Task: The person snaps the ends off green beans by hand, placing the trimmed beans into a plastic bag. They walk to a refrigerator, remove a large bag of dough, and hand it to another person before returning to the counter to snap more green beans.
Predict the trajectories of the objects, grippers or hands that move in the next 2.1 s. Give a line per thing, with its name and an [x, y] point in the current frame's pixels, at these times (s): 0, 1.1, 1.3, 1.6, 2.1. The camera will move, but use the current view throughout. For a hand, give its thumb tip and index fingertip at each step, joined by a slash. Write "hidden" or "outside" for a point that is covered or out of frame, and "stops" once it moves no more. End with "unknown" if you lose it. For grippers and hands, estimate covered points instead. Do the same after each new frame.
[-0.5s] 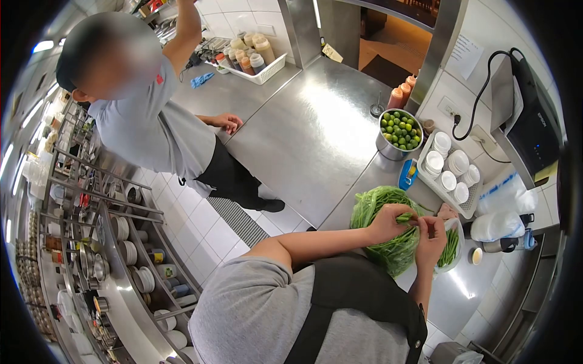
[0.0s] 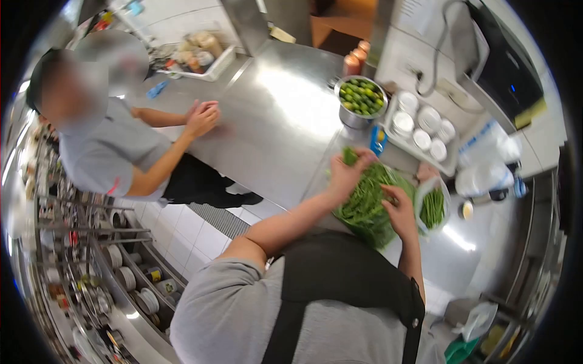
handful of green beans: [350, 157] [344, 143] [328, 163] [335, 174] [340, 177]
left hand: [372, 157]/[374, 158] [352, 131]/[354, 132] [334, 145]/[338, 151] [344, 161]/[343, 169] [351, 169]/[349, 179]
right hand: [386, 203]/[384, 187] [385, 191]/[389, 194] [402, 215]/[406, 191] [443, 324]/[458, 315] [459, 316]/[460, 302]

